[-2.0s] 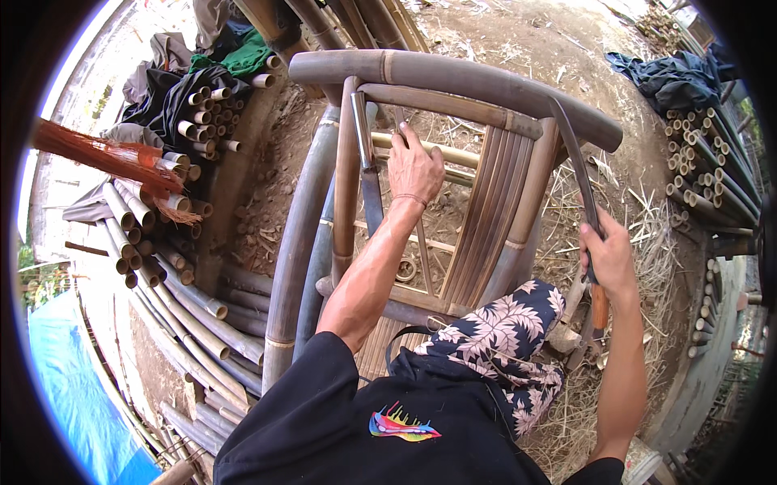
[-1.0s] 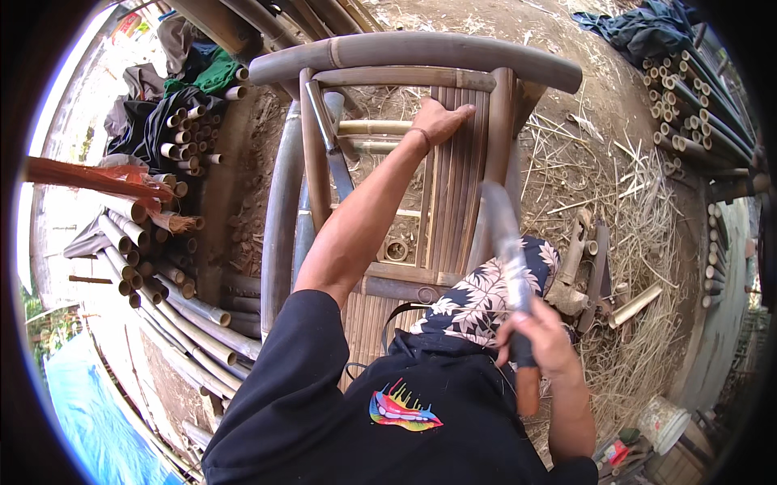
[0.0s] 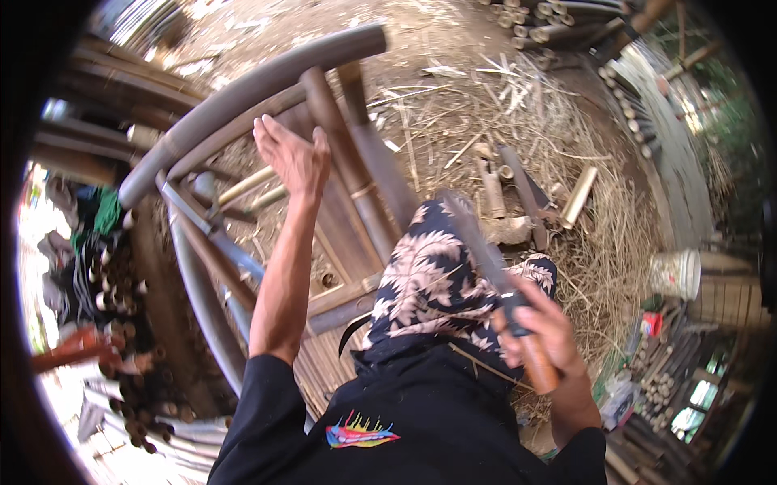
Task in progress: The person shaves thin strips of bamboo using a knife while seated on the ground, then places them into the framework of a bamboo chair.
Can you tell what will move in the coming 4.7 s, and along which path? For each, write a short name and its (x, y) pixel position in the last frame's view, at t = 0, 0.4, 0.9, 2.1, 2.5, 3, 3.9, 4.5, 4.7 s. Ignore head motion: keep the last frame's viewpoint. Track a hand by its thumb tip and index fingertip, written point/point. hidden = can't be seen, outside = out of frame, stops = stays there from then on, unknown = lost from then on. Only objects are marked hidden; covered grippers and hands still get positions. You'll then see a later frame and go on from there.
machete with orange handle: (498, 285) (616, 297) (600, 337) (595, 236) (587, 257) (561, 226) (558, 246) (569, 228) (550, 224)
thin brown bamboo slat: (323, 224) hidden hidden (315, 192) (315, 192) (315, 192) hidden hidden hidden
split bamboo piece: (578, 196) (578, 196) (585, 196) (608, 211) (572, 212) (559, 218) (556, 213) (554, 211) (552, 191)
left hand: (329, 127)/(282, 120) (514, 188)/(507, 192) (562, 240)/(565, 219) (647, 169)/(632, 177) (573, 210)/(556, 206) (551, 232)/(539, 218) (617, 231)/(620, 200) (578, 211)/(589, 198) (565, 179)/(572, 168)
right hand: (521, 312)/(508, 276) (613, 299)/(606, 293) (597, 341)/(592, 337) (571, 250)/(577, 246) (574, 272)/(571, 272) (556, 254)/(555, 250) (553, 240)/(550, 249) (568, 236)/(574, 238) (553, 242)/(557, 247)

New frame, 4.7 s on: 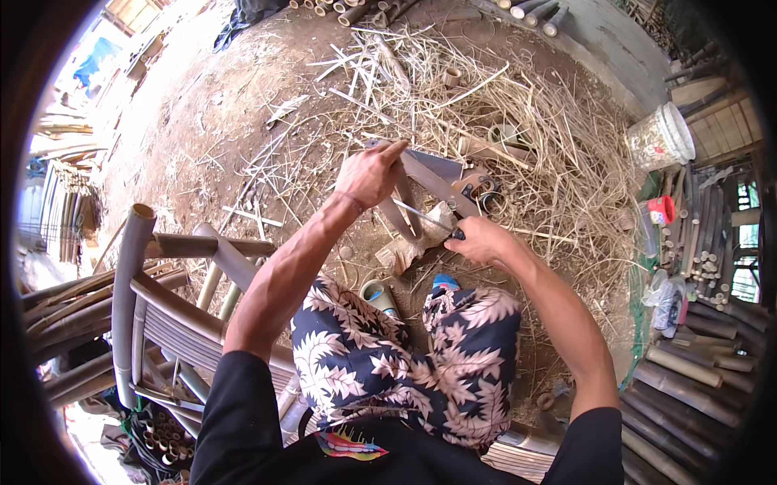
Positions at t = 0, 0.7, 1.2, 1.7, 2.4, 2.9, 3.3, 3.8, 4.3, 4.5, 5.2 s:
machete with orange handle: (437, 223) (436, 255) (486, 242) (461, 213) (473, 220) (474, 204) (440, 239) (481, 245) (477, 216) (476, 218) (459, 213)
split bamboo piece: (403, 194) (419, 172) (432, 177) (440, 197) (451, 197) (452, 190) (452, 177) (447, 179) (455, 191) (455, 192) (452, 185)
left hand: (408, 169)/(412, 145) (386, 158)/(396, 133) (425, 173)/(425, 160) (442, 201)/(446, 183) (480, 122)/(468, 114) (483, 157)/(472, 157) (453, 154)/(451, 151) (440, 173)/(443, 160) (458, 197)/(462, 179) (458, 199)/(460, 179) (473, 155)/(459, 152)
right hand: (448, 247)/(464, 241) (440, 271)/(448, 273) (481, 271)/(486, 273) (464, 248)/(471, 237) (470, 245)/(477, 249) (476, 217)/(487, 219) (441, 258)/(446, 258) (481, 272)/(489, 278) (479, 256)/(486, 254) (478, 259)/(486, 259) (460, 236)/(471, 237)

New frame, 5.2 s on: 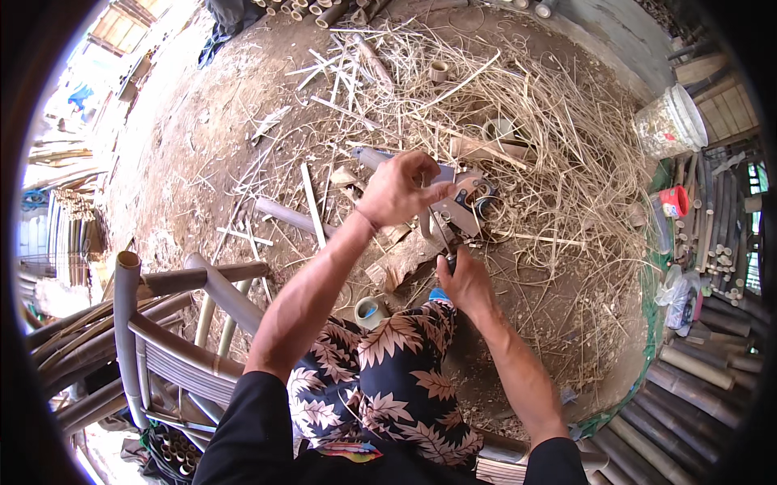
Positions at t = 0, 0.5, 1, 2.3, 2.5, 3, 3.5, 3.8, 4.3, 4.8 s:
machete with orange handle: (441, 233) (440, 245) (439, 272) (431, 246) (435, 254) (520, 275) (456, 248) (298, 401) (380, 310) (304, 369)
split bamboo piece: (424, 209) (423, 212) (397, 201) (398, 208) (402, 207) (387, 288) (312, 310) (273, 342) (324, 413) (266, 398)
thin pale bamboo strip: hidden hidden (379, 228) (373, 190) stops
left hand: (445, 172)/(432, 167) (435, 163)/(424, 170) (370, 171)/(368, 168) (352, 223)/(366, 239) (357, 222)/(372, 234) (380, 324)/(385, 322) (336, 374)/(348, 372) (308, 423)/(319, 409) (321, 466)/(328, 456) (304, 447)/(329, 445)
right hand: (442, 259)/(455, 259) (444, 264)/(451, 277) (443, 295)/(450, 296) (437, 268)/(443, 270) (434, 263)/(442, 265) (513, 280)/(519, 267) (471, 317)/(493, 277) (313, 422)/(342, 400) (394, 319)/(420, 294) (326, 414)/(362, 380)

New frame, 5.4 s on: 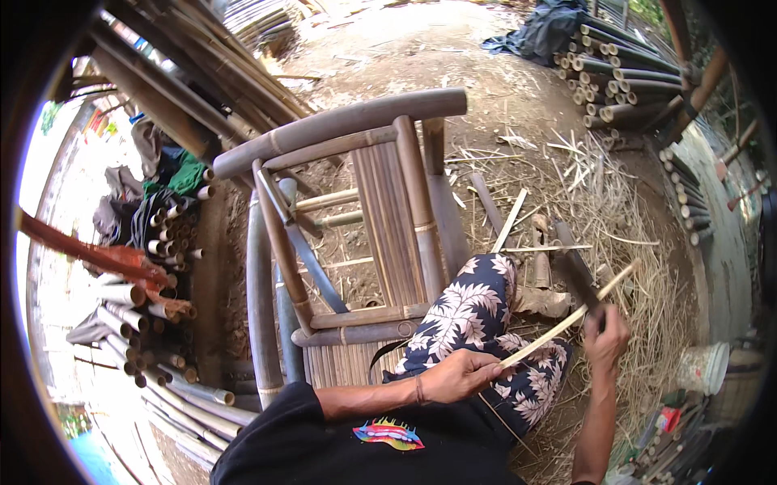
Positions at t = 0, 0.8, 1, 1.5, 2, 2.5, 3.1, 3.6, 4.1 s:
machete with orange handle: (583, 284) (562, 309) (630, 282) (585, 300) (632, 281) (582, 315) (594, 306) (535, 317) (603, 287)
split bamboo piece: (567, 323) (599, 267) (592, 318) (588, 275) (572, 328) (486, 331) (521, 345) (570, 267) (545, 286)
left hand: (498, 368)/(501, 379) (558, 314)/(563, 314) (537, 356)/(541, 352) (537, 328)/(536, 323) (507, 368)/(515, 359) (545, 318)/(549, 304) (517, 345)/(524, 360) (518, 319)/(518, 314) (506, 330)/(512, 318)
right hand: (615, 304)/(613, 309) (567, 330)/(572, 335) (614, 311)/(606, 324) (587, 326)/(586, 339) (633, 312)/(619, 330) (570, 313)/(556, 321) (583, 307)/(573, 311) (540, 336)/(553, 342) (607, 317)/(598, 328)

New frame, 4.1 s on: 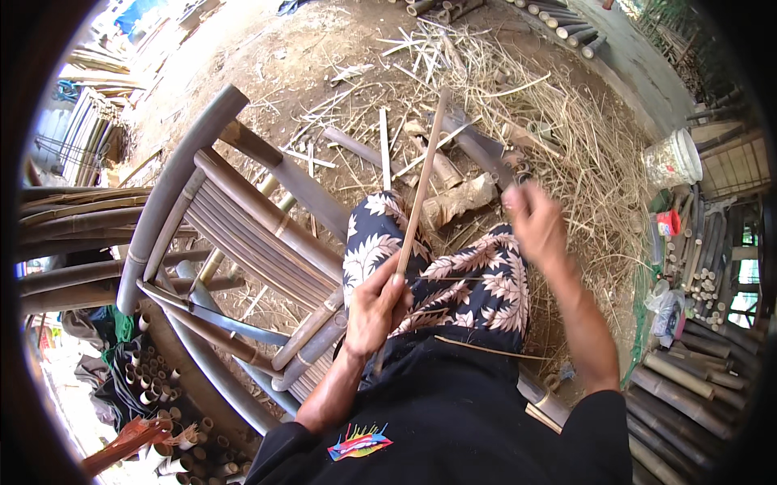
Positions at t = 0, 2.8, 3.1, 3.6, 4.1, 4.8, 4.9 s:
machete with orange handle: (492, 160) (482, 154) (200, 102) (174, 195) (286, 128) (360, 123) (363, 126)
split bamboo piece: (418, 206) (231, 268) (235, 247) (229, 263) (233, 283) (247, 265) (244, 267)
left hand: (402, 279)/(408, 259) (270, 295)/(266, 291) (271, 283)/(271, 283) (223, 257)/(202, 255) (202, 261)/(176, 259) (191, 221)/(207, 229) (190, 258)/(205, 257)
right hand: (516, 189)/(519, 203) (481, 143)/(486, 168) (214, 133)/(208, 117) (199, 179)/(197, 178) (301, 143)/(293, 125) (360, 147)/(356, 125) (366, 151)/(361, 129)

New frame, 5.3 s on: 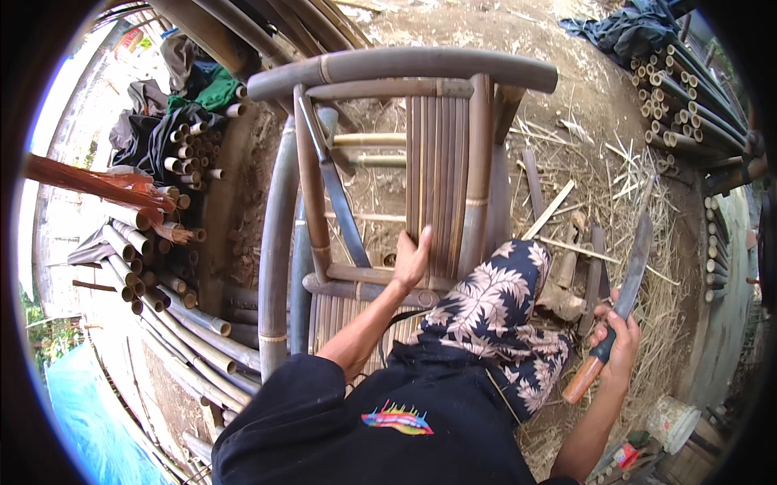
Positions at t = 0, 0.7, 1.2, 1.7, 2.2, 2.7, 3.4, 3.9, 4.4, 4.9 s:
machete with orange handle: (625, 297) (635, 365) (575, 364) (572, 314) (573, 300) (563, 309) (579, 310) (629, 355) (608, 312) (681, 348)
thin pale bamboo strip: (595, 253) (595, 253) (602, 249) (627, 272) (611, 292) (611, 297) (604, 295) (628, 278) (667, 303) (612, 354)
left hand: (429, 230)/(405, 232) (563, 240)/(558, 238) (584, 246)/(581, 244) (612, 275)/(604, 277) (595, 298)/(592, 296) (595, 301)/(591, 300) (588, 305)/(590, 299) (610, 283)/(601, 283) (604, 321)/(605, 313) (521, 362)/(526, 358)
right hand: (611, 310)/(613, 290) (637, 367)/(633, 355) (568, 364)/(568, 364) (565, 326)/(559, 332) (570, 316)/(566, 318) (569, 314)/(564, 315) (574, 319)/(570, 320) (617, 361)/(623, 358) (602, 341)/(605, 345) (671, 356)/(650, 366)

